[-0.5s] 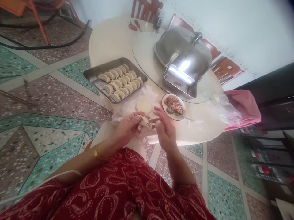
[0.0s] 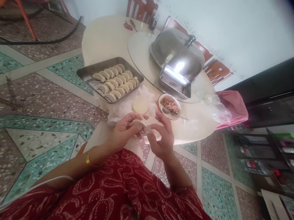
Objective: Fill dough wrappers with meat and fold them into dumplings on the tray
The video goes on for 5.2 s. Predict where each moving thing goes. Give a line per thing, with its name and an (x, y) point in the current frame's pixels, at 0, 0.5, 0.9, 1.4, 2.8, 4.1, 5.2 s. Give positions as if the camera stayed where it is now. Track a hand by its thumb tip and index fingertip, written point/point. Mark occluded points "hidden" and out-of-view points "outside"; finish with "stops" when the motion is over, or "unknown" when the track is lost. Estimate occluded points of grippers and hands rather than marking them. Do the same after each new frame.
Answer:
left hand: (143, 124)/(141, 120) (145, 128)/(143, 126) (148, 132)/(147, 128) (147, 130)/(145, 127) (146, 130)/(144, 124) (148, 128)/(145, 126) (147, 126)/(144, 124)
right hand: (149, 132)/(147, 128) (153, 132)/(152, 128) (156, 129)/(153, 128) (154, 131)/(152, 128) (148, 129)/(144, 127) (155, 131)/(152, 128) (155, 129)/(153, 128)

